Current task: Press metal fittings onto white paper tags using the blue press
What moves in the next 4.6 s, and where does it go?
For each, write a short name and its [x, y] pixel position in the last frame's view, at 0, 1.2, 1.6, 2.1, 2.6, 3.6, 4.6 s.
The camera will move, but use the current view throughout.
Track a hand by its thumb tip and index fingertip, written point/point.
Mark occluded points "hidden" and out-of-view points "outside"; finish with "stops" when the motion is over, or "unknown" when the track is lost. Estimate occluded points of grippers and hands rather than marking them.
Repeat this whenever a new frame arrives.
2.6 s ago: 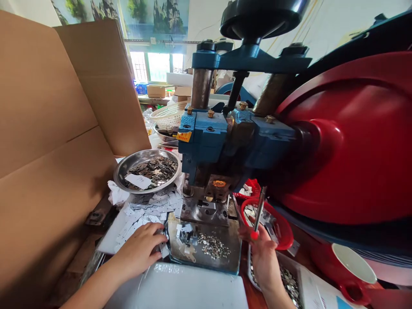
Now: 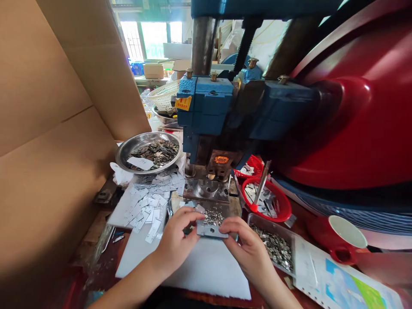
white paper tag: [212, 230] [205, 231] [196, 225] [184, 218] [183, 218] [199, 212] [199, 214]
white paper tag: hidden [210, 232] [237, 214] hidden hidden hidden hidden
left hand: [197, 226]/[205, 219] [202, 235]/[198, 245] [196, 230]/[199, 235] [183, 226]/[183, 208] [186, 222]/[186, 211] [197, 205]/[197, 205] [197, 209]/[198, 210]
right hand: [224, 232]/[219, 233] [215, 228]/[213, 234] [247, 215]/[246, 219] [208, 227]/[203, 227] [211, 200]/[207, 202] [204, 211]/[199, 214] [212, 205]/[211, 206]

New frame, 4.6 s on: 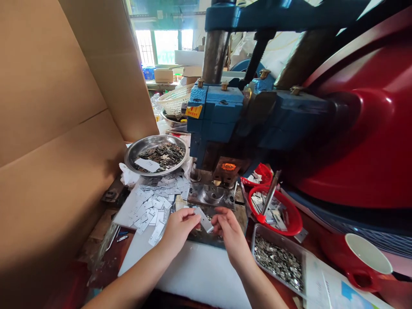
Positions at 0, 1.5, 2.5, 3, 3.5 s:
white paper tag: [203, 220] [217, 224] hidden hidden hidden
left hand: [202, 215]/[203, 216] [108, 162]/[107, 159] unknown
right hand: [218, 212]/[217, 213] [221, 224]/[218, 221] unknown

